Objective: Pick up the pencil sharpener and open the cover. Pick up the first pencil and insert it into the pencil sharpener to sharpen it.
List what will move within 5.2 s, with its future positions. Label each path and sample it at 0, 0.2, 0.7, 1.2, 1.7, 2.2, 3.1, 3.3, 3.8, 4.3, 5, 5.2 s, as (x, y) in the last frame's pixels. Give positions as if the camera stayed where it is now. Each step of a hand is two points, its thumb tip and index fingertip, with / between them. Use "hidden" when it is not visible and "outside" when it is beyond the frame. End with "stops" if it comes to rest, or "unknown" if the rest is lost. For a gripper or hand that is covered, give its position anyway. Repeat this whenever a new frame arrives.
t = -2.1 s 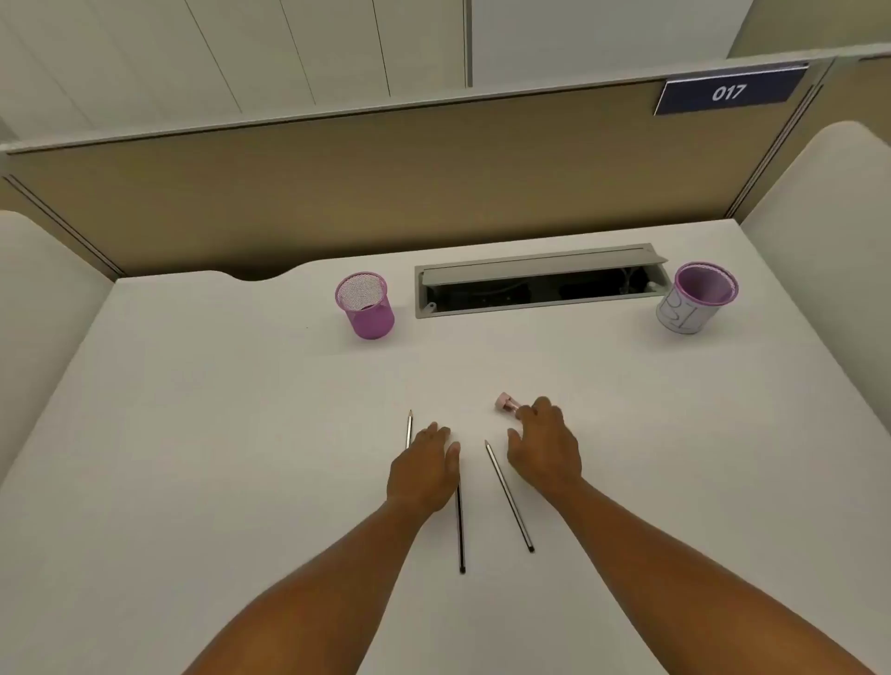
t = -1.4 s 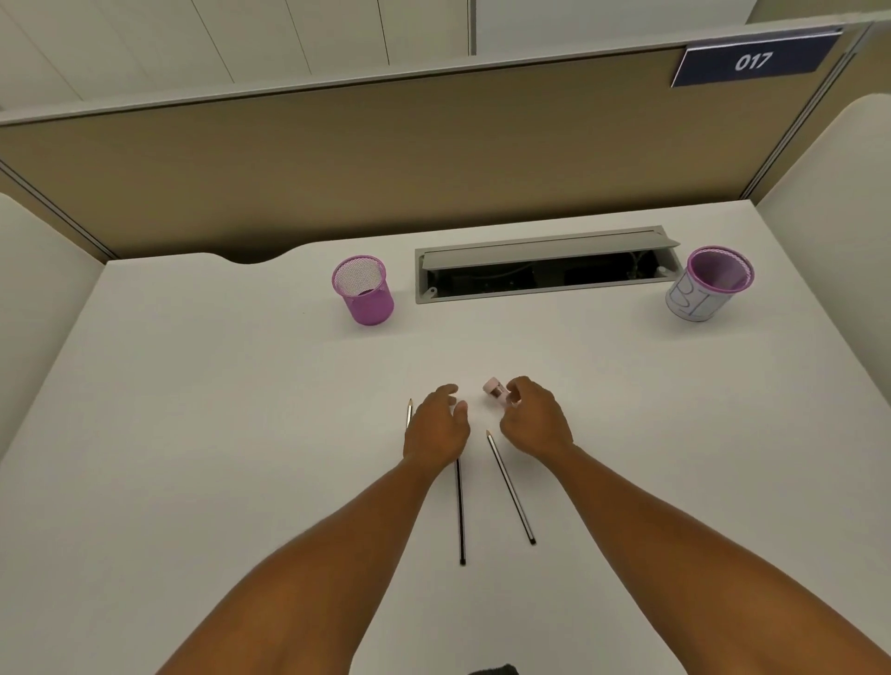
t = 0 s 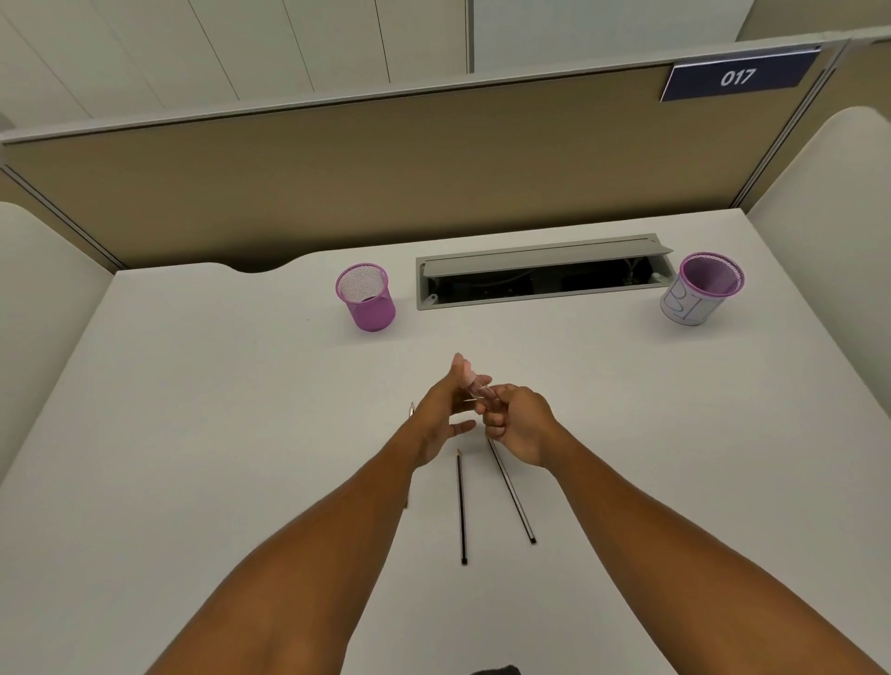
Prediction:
pink pencil sharpener: (476, 387) (462, 377) (441, 392) (439, 416) (443, 425) (444, 452) (429, 414) (426, 413) (430, 403) (439, 393) (446, 388) (446, 378)
black and silver striped pencil: (511, 487) (511, 487) (511, 488) (519, 470) (502, 419) (501, 436) (484, 442) (483, 443) (488, 430) (488, 423) (496, 426) (487, 411)
left hand: (460, 360)/(490, 380) (474, 374)/(486, 379) (453, 391)/(455, 399) (454, 421)/(448, 417) (448, 417)/(454, 428) (437, 446)/(457, 468) (430, 394)/(448, 413) (428, 391)/(446, 413) (434, 383)/(446, 402) (442, 374)/(450, 393) (452, 372)/(459, 387) (452, 359)/(460, 374)
right hand: (499, 398)/(478, 399) (495, 390)/(477, 399) (499, 475)/(512, 460) (518, 467)/(513, 457) (515, 415)/(500, 411) (513, 428)/(498, 420) (496, 432)/(487, 443) (487, 434)/(486, 436) (499, 412)/(509, 442) (502, 415)/(523, 442) (503, 405)/(502, 439) (495, 404)/(505, 417)

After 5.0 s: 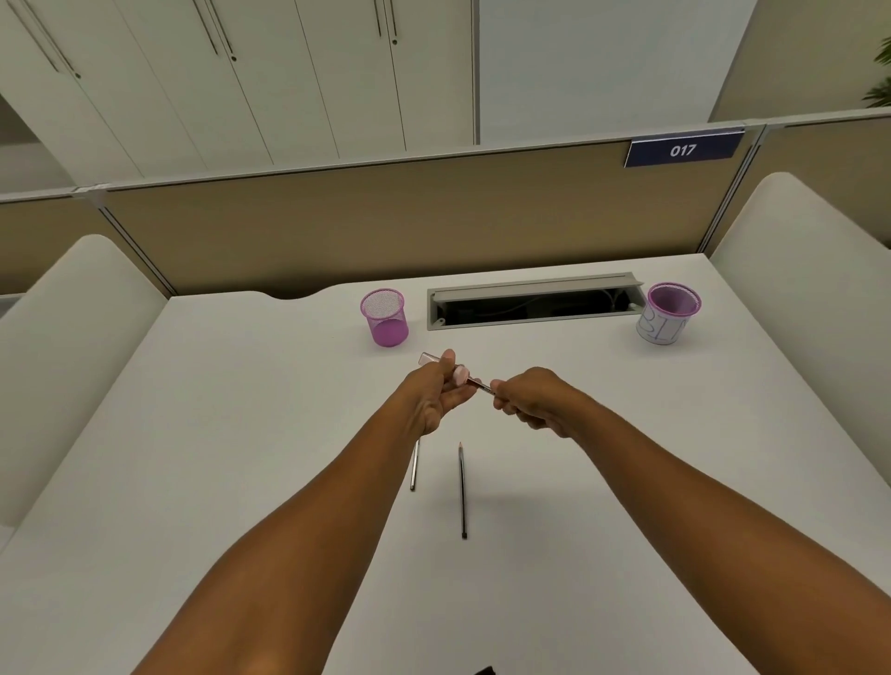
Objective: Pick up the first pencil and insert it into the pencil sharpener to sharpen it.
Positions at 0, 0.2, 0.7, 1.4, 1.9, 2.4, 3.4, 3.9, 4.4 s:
pink pencil sharpener: (451, 370) (451, 362) (457, 362) (453, 351) (455, 351) (459, 348) (456, 348) stops
black and silver striped pencil: (490, 391) (483, 379) (490, 379) (493, 374) (495, 375) (494, 363) (501, 374) (495, 370) (495, 360)
left hand: (457, 357)/(462, 372) (456, 346)/(462, 362) (463, 346)/(468, 362) (461, 338)/(470, 354) (463, 338)/(474, 355) (462, 334)/(475, 351) (458, 336)/(472, 350) (459, 330)/(472, 343) (457, 332)/(467, 344)
right hand: (497, 381)/(495, 408) (490, 378)/(498, 392) (493, 372)/(501, 394) (502, 369)/(503, 397) (503, 363)/(504, 392) (506, 360)/(518, 379) (511, 368)/(508, 397) (505, 362)/(505, 389) (510, 360)/(520, 376)

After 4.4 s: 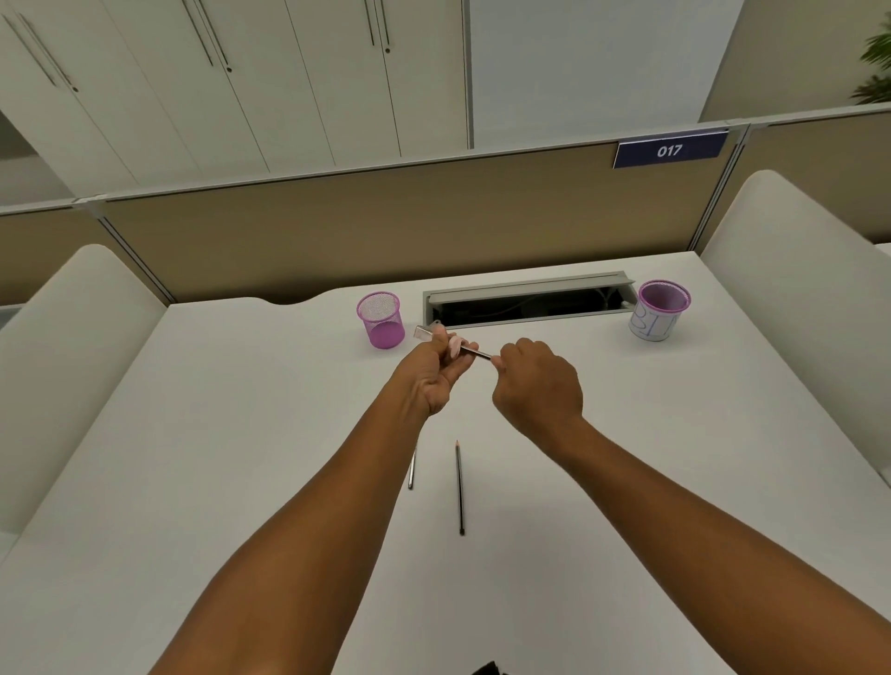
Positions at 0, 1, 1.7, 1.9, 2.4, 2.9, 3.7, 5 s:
right hand: (501, 356)/(512, 372) (493, 352)/(491, 381) (495, 354)/(492, 381) (487, 355)/(497, 366) (488, 350)/(489, 380) (494, 354)/(497, 381) stops

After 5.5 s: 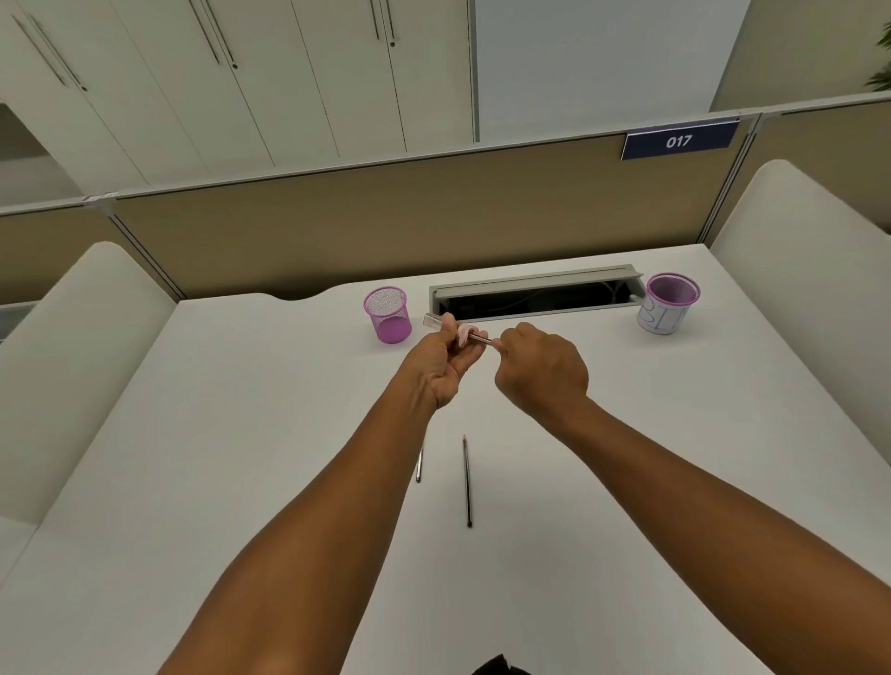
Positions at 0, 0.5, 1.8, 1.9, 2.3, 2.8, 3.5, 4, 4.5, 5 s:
black and silver striped pencil: (490, 342) (484, 344) (494, 359) (492, 359) (492, 349) (492, 347) (499, 353) (505, 355) (499, 351) (495, 347)
left hand: (459, 320)/(471, 331) (456, 318)/(470, 329) (443, 326)/(462, 337) (444, 324)/(464, 336) (459, 323)/(472, 334) (457, 322)/(466, 332) (436, 322)/(449, 335) (453, 321)/(462, 328) (467, 324)/(480, 336) (460, 323)/(472, 333)

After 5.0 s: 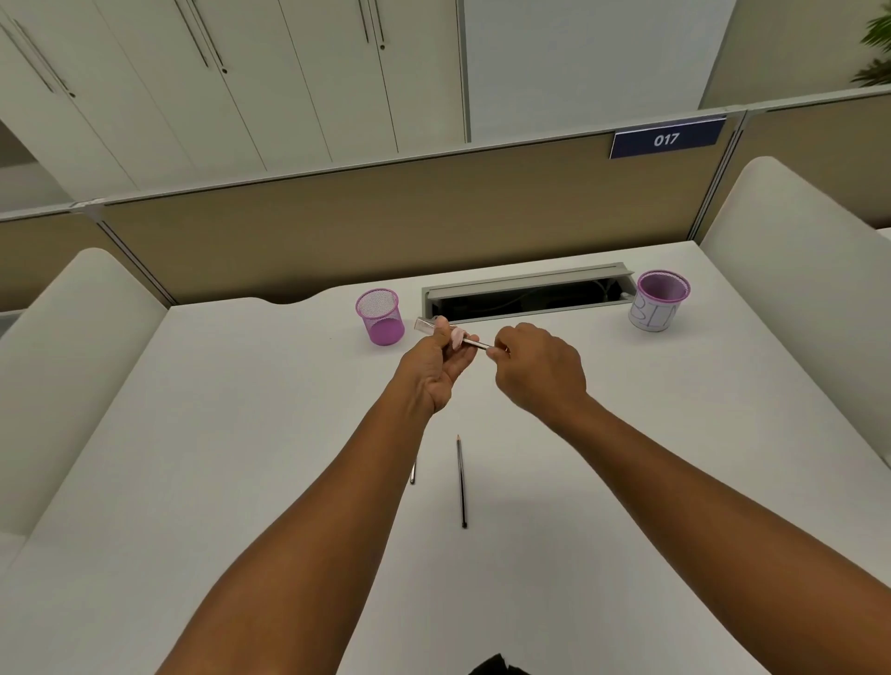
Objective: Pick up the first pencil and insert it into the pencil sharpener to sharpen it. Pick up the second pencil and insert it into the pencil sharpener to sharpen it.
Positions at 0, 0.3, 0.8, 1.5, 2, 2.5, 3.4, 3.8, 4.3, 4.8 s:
pink pencil sharpener: (448, 334) (452, 333) (453, 328) (447, 333) (442, 336) (434, 335) (442, 376) stops
black and silver striped pencil: (486, 347) (483, 344) (486, 346) (479, 349) (488, 353) (497, 361) (532, 412) stops
left hand: (451, 323)/(463, 333) (457, 323)/(469, 334) (453, 321)/(467, 330) (446, 323)/(459, 334) (443, 327)/(452, 335) (433, 326)/(444, 335) (444, 369)/(453, 376) stops
right hand: (494, 342)/(503, 352) (499, 346)/(508, 361) (483, 350)/(496, 359) (491, 349)/(501, 369) (490, 354)/(500, 363) (499, 364)/(504, 369) (534, 417)/(533, 416) (536, 425)/(537, 425) stops

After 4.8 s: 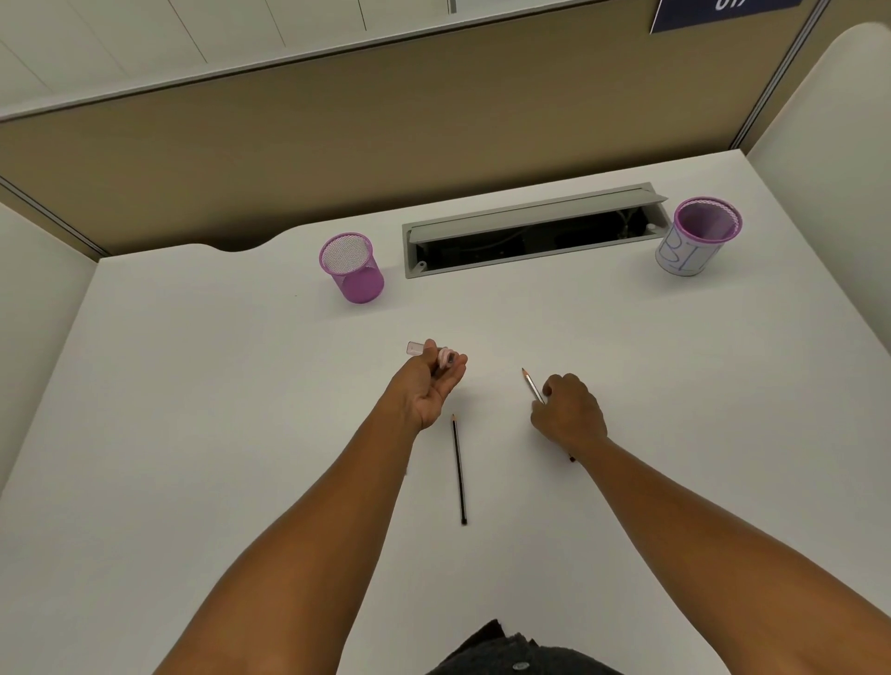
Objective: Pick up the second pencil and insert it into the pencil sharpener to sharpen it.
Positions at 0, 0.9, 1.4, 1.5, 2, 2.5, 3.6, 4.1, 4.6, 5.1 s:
pink pencil sharpener: (437, 355) (428, 361) (417, 357) (415, 353) (420, 339) (424, 329) (435, 329) (440, 334) (444, 325) (436, 334)
black and silver striped pencil: (546, 411) (556, 446) stops
black and silver striped pencil: (459, 469) (459, 469) (477, 415) (478, 374) (478, 353) (464, 342) (484, 344) (494, 351) (487, 347) (481, 355)
left hand: (438, 345)/(449, 355) (429, 351)/(441, 360) (417, 346)/(430, 355) (414, 341)/(430, 354) (420, 327)/(437, 340) (425, 319)/(439, 329) (440, 316)/(456, 326) (446, 324)/(456, 328) (447, 319)/(460, 322) (445, 328)/(451, 323)
right hand: (539, 402)/(546, 399) (445, 438)/(469, 423) (469, 408)/(470, 398) (476, 378)/(471, 367) (469, 348)/(466, 345) (463, 340)/(468, 343) (491, 335)/(500, 362) (512, 342)/(514, 371) (506, 342)/(514, 368) (498, 354)/(522, 369)

